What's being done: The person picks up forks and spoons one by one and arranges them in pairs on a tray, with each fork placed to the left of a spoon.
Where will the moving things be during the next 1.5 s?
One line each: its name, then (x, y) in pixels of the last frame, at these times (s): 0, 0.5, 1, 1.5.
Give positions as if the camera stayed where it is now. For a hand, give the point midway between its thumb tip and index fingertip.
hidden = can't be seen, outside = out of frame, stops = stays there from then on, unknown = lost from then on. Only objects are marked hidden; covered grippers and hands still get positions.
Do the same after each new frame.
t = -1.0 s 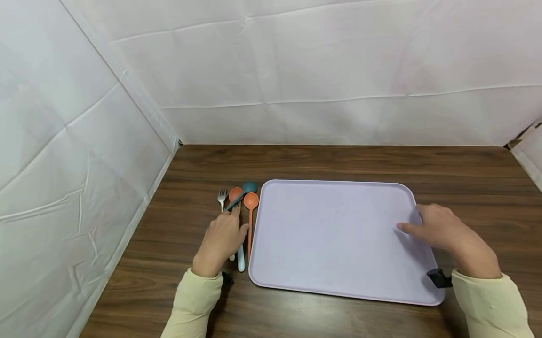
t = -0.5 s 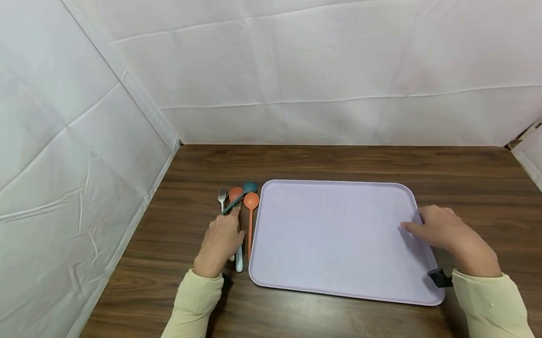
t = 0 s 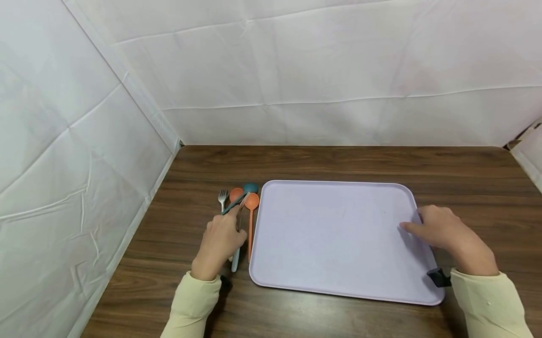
fork with light blue handle: (239, 229) (249, 225) (253, 225) (257, 222)
left hand: (244, 218) (252, 222) (254, 225) (258, 225)

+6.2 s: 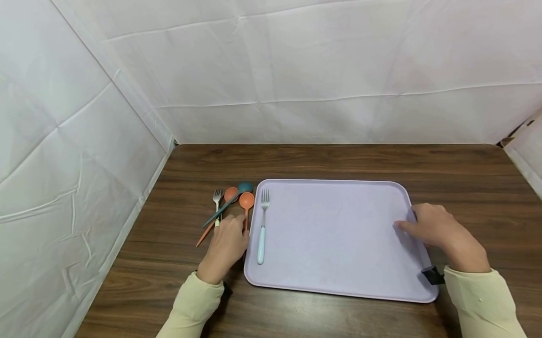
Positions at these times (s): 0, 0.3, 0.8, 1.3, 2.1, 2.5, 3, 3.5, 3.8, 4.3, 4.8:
orange spoon: (246, 224) (245, 224) (243, 224) (249, 223) (258, 224) (266, 226) (272, 230) (274, 231) (275, 232) (277, 227) (276, 225)
left hand: (250, 226) (247, 229) (245, 228) (250, 222) (261, 226) (268, 225) (272, 234) (277, 232) (278, 248) (282, 241) (279, 229)
right hand: (401, 222) (401, 222) (402, 222) (402, 221) (407, 220) (407, 219) (407, 219) (407, 218) (406, 218) (411, 223) (413, 224)

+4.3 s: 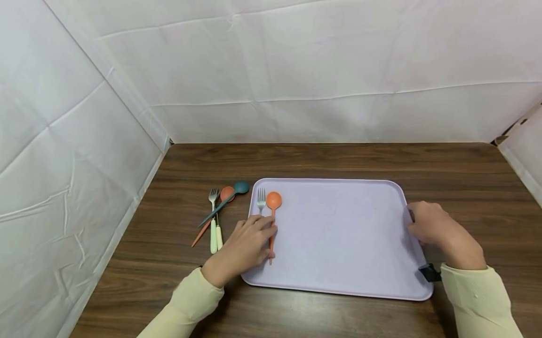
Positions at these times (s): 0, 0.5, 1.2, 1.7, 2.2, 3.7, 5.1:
fork with light green handle: (213, 221) (213, 221) (213, 221) (213, 221) (213, 221) (216, 223) (191, 204)
left hand: (279, 241) (276, 229) (261, 222) (251, 221) (239, 220) (223, 224) (198, 208)

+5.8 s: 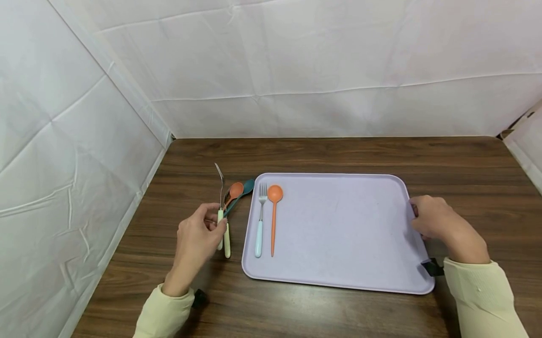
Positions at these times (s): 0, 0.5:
fork with light green handle: (221, 207) (237, 211)
left hand: (227, 212) (244, 215)

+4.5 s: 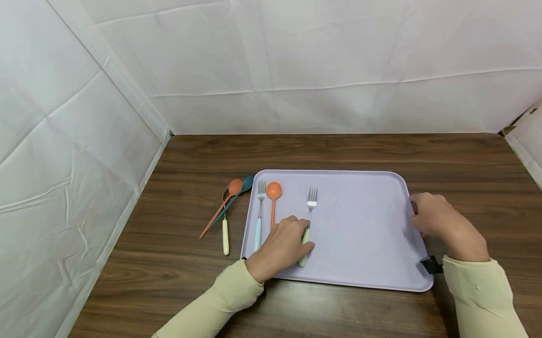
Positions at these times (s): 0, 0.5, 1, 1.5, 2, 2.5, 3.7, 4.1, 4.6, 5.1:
left hand: (312, 231) (310, 250) (315, 248) (318, 245) (306, 236) (294, 228) (264, 209) (255, 205) (239, 205) (227, 212)

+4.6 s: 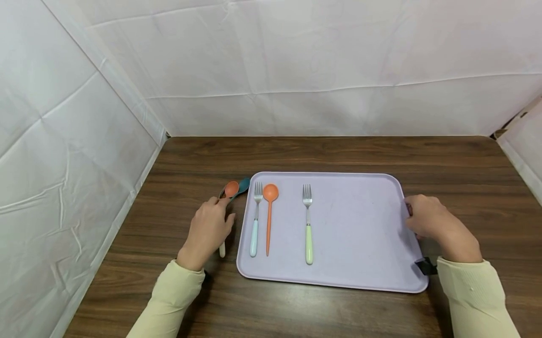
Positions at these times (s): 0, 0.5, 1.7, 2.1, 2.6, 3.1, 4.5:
teal spoon: (230, 201) (228, 203) (246, 210) (253, 211) (262, 213) (270, 216) (306, 221)
left hand: (236, 207) (224, 214) (246, 213) (254, 215) (263, 218) (272, 219) (306, 222)

